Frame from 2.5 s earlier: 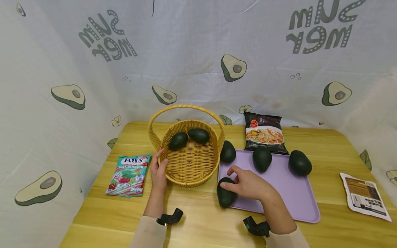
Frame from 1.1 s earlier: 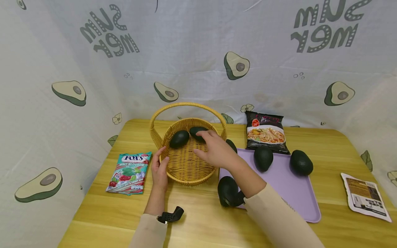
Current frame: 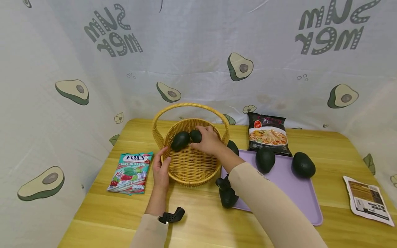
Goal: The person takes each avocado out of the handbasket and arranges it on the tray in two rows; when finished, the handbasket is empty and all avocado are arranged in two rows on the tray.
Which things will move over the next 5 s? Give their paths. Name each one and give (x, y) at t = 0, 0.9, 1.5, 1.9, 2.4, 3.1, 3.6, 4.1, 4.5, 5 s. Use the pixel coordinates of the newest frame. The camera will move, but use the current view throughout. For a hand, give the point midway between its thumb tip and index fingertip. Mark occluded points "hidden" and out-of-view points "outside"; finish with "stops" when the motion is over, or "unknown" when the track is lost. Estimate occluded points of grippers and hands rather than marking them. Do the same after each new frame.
dark green avocado: (198, 136) (195, 147) (194, 147) (200, 150) (215, 158) (241, 172) (256, 181) (269, 195) (273, 200) (273, 200)
right hand: (199, 135) (198, 147) (197, 145) (203, 148) (220, 155) (244, 168) (259, 177) (271, 189) (276, 193) (276, 191)

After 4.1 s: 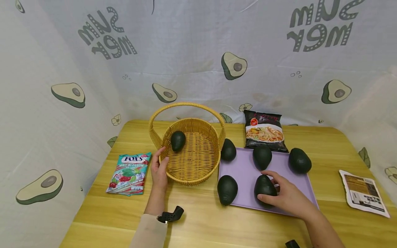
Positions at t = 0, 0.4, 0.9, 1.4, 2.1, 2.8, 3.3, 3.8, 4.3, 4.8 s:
right hand: (268, 185) (273, 189) (273, 187) (270, 187) (271, 186) (271, 180) (253, 173) (208, 164) (184, 146) (188, 134)

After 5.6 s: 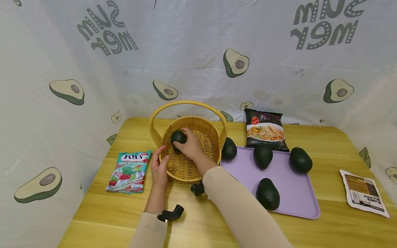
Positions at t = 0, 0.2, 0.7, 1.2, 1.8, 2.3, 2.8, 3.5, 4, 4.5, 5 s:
dark green avocado: (179, 139) (179, 139) (178, 138) (177, 136) (181, 143) (198, 152) (224, 157) (260, 163) (285, 172) (298, 186) (312, 197)
right hand: (184, 135) (184, 136) (183, 135) (181, 133) (185, 138) (203, 148) (229, 153) (265, 158) (291, 167) (305, 180) (317, 189)

